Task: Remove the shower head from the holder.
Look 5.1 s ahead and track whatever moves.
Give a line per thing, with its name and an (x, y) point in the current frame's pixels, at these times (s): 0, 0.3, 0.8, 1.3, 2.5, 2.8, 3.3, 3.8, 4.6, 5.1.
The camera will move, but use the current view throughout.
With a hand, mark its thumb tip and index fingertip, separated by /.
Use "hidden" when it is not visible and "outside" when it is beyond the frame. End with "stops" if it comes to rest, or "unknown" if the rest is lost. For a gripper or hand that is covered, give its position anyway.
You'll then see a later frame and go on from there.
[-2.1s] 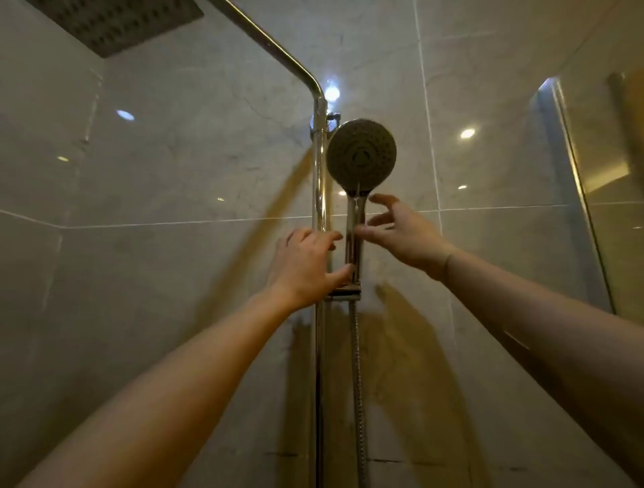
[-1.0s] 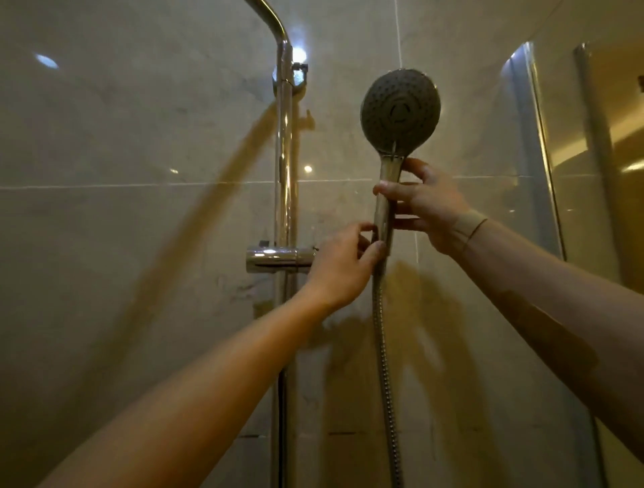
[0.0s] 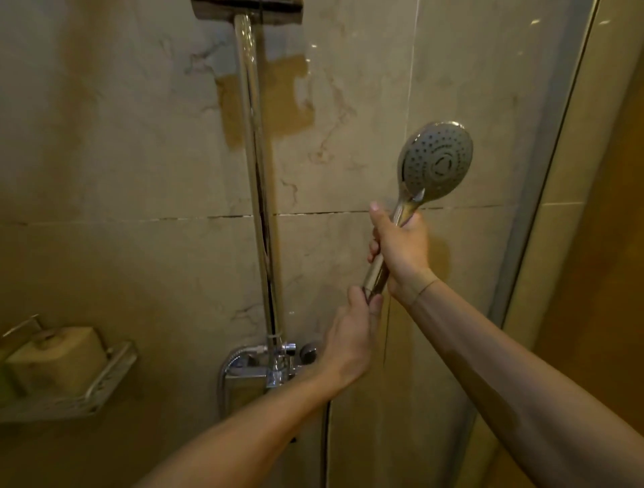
chrome handheld shower head: (418, 193) (403, 194) (398, 202) (387, 202) (387, 189) (381, 187) (382, 181) (367, 182) (383, 178) (391, 180)
flexible metal shower hose: (326, 428) (336, 432) (346, 418) (358, 413) (362, 413) (360, 414) (350, 405) stops
left hand: (382, 293)/(375, 305) (383, 302)/(380, 320) (363, 312)/(372, 313) (369, 319)/(374, 319) (371, 309)/(379, 308) (368, 308)/(375, 305) (356, 303)/(362, 300) (357, 304)/(365, 301) (366, 301)/(371, 301) (358, 301)/(364, 298)
right hand: (372, 205)/(384, 216) (369, 203)/(381, 228) (366, 225)/(366, 222) (376, 221)/(373, 224) (373, 232)/(382, 214) (365, 240)/(372, 207) (357, 237)/(372, 199) (362, 236)/(380, 207) (348, 225)/(370, 197) (345, 232)/(373, 209)

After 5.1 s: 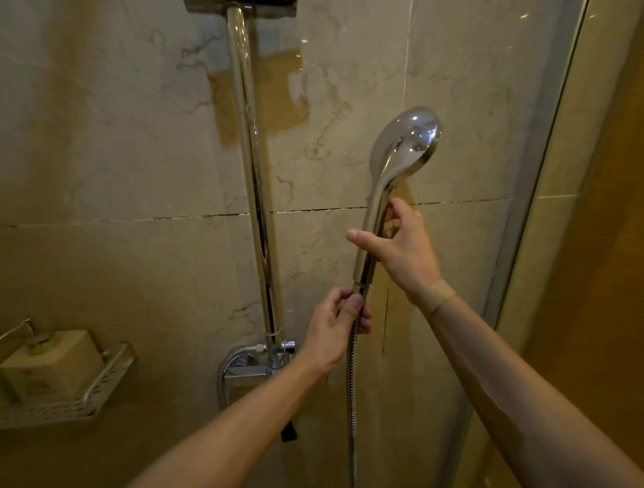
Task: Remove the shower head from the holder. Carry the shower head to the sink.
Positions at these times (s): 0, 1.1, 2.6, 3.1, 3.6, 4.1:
chrome handheld shower head: (388, 176) (387, 170) (422, 133) (408, 74) (400, 83) (406, 123)
flexible metal shower hose: (351, 402) (361, 401) (345, 272) (327, 183) (294, 201) (306, 227)
left hand: (358, 297)/(363, 294) (366, 296)/(377, 296) (357, 127)/(354, 119) outside outside (321, 64)/(318, 27)
right hand: (344, 229)/(370, 206) (351, 214)/(365, 199) (404, 151)/(396, 156) (393, 94)/(384, 92) (388, 102)/(379, 101) (392, 144)/(387, 137)

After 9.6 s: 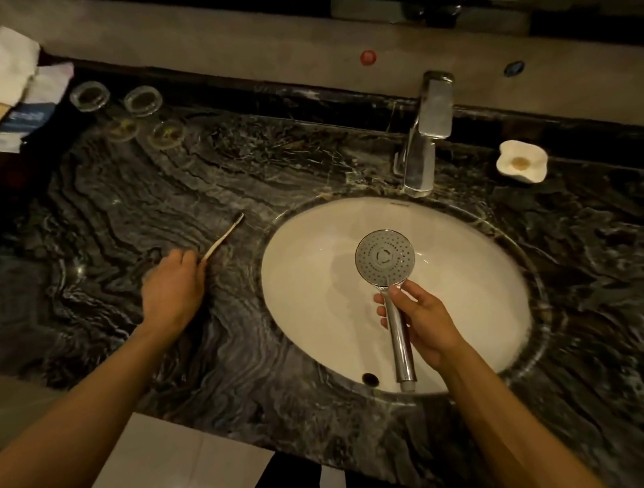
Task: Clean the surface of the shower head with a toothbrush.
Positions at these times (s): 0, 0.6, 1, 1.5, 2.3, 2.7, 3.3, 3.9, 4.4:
chrome handheld shower head: (387, 283) (391, 301) (386, 321) (383, 330) (389, 324) (390, 324) (390, 323) (391, 322) (381, 333)
cream toothbrush: (211, 251) (357, 279) (369, 305) (372, 314) (355, 297) (347, 298) (354, 332) (351, 336) (367, 305)
left hand: (202, 265)/(191, 271) (346, 288)/(358, 265) (353, 314)/(373, 288) (355, 320)/(379, 300) (339, 314)/(355, 288) (331, 314)/(345, 288) (335, 349)/(354, 320) (329, 354)/(351, 324) (354, 306)/(377, 289)
right hand: (389, 289)/(385, 279) (393, 304)/(392, 291) (394, 321)/(384, 314) (394, 328)/(382, 322) (399, 326)/(388, 314) (399, 327)/(387, 319) (399, 326)/(386, 322) (400, 326)/(385, 326) (391, 331)/(380, 324)

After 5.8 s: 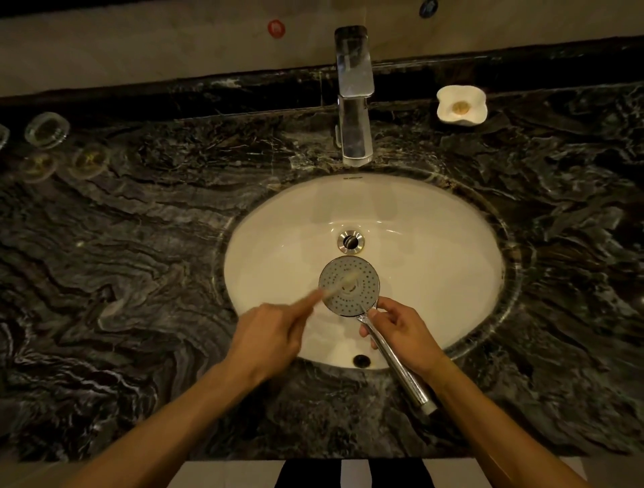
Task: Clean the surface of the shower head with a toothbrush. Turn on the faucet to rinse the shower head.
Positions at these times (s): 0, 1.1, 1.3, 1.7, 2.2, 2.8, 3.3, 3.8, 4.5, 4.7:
chrome handheld shower head: (360, 312) (367, 305) (368, 304) (369, 301) (363, 288) (366, 260) (369, 217) (355, 215) (347, 213) (348, 206)
cream toothbrush: (324, 292) (338, 317) (339, 320) (320, 315) (167, 276) hidden hidden (177, 291) stops
chrome faucet lever: (354, 62) (354, 62) (354, 62) (354, 62) (354, 62) (354, 62) (354, 55) (359, 44) stops
left hand: (309, 311)/(326, 282) (320, 334)/(335, 300) (321, 337)/(335, 303) (300, 331)/(312, 299) (168, 280)/(166, 287) (201, 253)/(192, 240) (359, 98)/(374, 49) (358, 56)/(364, 49) (362, 61)/(369, 45) (360, 58)/(369, 46)
right hand: (368, 308)/(357, 303) (377, 306)/(363, 306) (377, 306)/(364, 306) (378, 303)/(364, 306) (369, 293)/(360, 289) (365, 270)/(368, 253) (367, 229)/(365, 213) (354, 228)/(354, 208) (345, 226)/(347, 199) (347, 220)/(349, 196)

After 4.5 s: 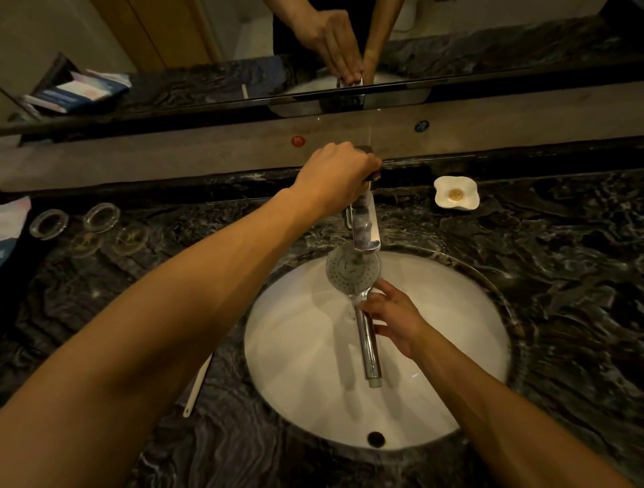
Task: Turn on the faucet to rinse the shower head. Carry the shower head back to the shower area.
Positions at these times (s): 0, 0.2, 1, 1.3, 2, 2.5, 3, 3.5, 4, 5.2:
chrome handheld shower head: (358, 292) (359, 285) (373, 294) (374, 304) (365, 330) (465, 380) outside hidden hidden hidden
left hand: (369, 176)/(375, 163) (368, 175)/(374, 164) (360, 209)/(379, 170) (349, 250)/(343, 221) (364, 415)/(367, 374) (427, 485)/(448, 436) outside unknown
right hand: (357, 305)/(358, 278) (358, 299)/(360, 275) (373, 309)/(371, 286) (374, 319)/(373, 295) (370, 344)/(371, 328) (461, 409)/(485, 359) outside unknown

